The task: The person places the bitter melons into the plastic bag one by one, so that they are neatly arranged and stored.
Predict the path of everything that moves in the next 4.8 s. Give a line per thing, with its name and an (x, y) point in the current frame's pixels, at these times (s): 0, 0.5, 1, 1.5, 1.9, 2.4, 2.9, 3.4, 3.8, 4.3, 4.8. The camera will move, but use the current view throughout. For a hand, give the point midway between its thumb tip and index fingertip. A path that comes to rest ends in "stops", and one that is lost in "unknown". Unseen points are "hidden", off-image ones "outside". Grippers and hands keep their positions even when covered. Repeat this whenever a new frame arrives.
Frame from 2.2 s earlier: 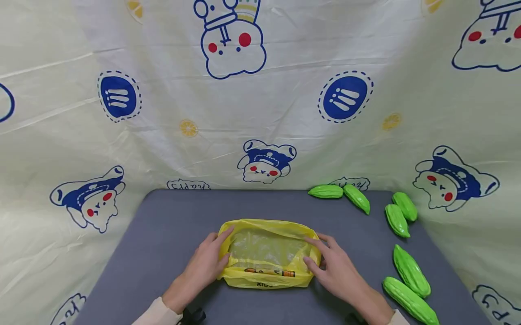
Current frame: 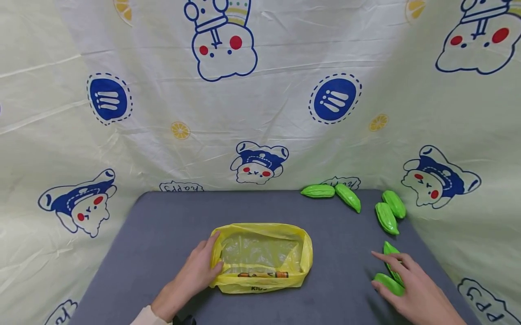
green bitter melon: (397, 292) (397, 292) (390, 291) (373, 281) (354, 265) (343, 253) (331, 246) (316, 242) (300, 238) (290, 234) (280, 231)
right hand: (376, 267) (390, 286) (386, 287) (367, 278) (350, 261) (340, 248) (328, 241) (314, 236) (300, 233) (290, 227) (281, 223)

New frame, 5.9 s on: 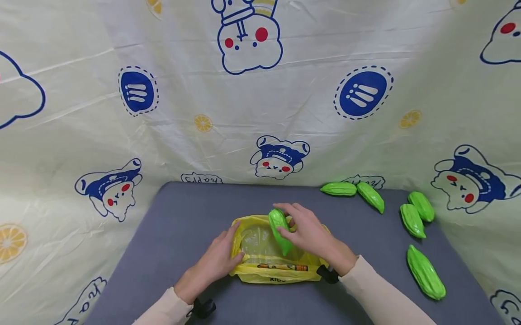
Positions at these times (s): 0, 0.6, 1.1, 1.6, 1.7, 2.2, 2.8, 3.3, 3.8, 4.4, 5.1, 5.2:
green bitter melon: (281, 232) (273, 236) (269, 238) (266, 238) (265, 238) (261, 239) (258, 240) (256, 242) (254, 243) stops
right hand: (284, 217) (279, 221) (275, 223) (272, 223) (271, 223) (269, 224) (266, 226) (264, 227) (262, 228) (260, 232) stops

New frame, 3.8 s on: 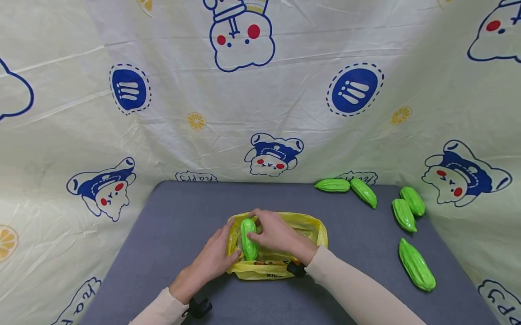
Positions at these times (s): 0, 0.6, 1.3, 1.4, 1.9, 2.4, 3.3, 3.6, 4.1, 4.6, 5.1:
right hand: (257, 225) (255, 229) (257, 232) (257, 232) (260, 230) (269, 229) (300, 225) (310, 222) (325, 220) (340, 221) (350, 224)

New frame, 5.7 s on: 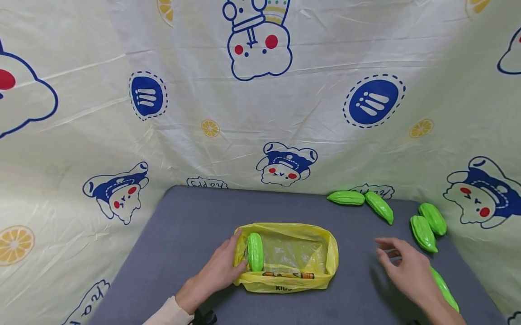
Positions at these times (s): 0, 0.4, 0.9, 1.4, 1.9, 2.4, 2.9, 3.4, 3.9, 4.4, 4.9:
green bitter melon: (443, 289) (443, 289) (443, 289) (443, 289) (436, 288) (433, 285) (426, 278) (419, 271) (409, 261) (396, 256) (388, 254)
right hand: (382, 243) (396, 246) (412, 248) (422, 255) (423, 267) (421, 267) (418, 257) (411, 255) (402, 249) (391, 248) (381, 246)

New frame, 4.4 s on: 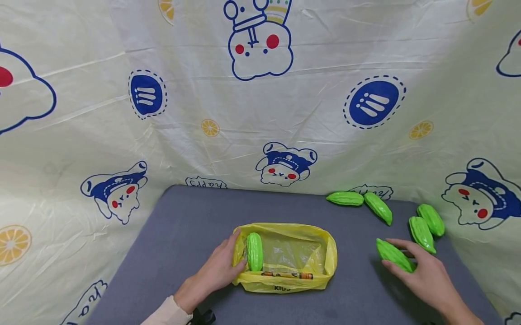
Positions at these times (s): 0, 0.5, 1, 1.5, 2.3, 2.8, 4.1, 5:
green bitter melon: (396, 257) (388, 254) (381, 252) (378, 249) (368, 246) (363, 246) (354, 244) (346, 244)
right hand: (390, 249) (380, 247) (376, 244) (373, 242) (366, 241) (362, 240) (352, 239) (348, 240)

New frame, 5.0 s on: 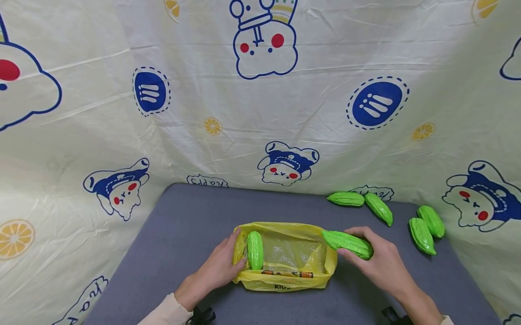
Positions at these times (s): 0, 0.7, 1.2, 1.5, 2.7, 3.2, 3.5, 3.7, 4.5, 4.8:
green bitter melon: (348, 244) (341, 242) (332, 242) (329, 242) (314, 239) (310, 238) (309, 237) (308, 238) (302, 237) (300, 234)
right hand: (349, 240) (341, 239) (334, 238) (331, 238) (319, 236) (315, 232) (314, 234) (313, 234) (312, 226) (311, 223)

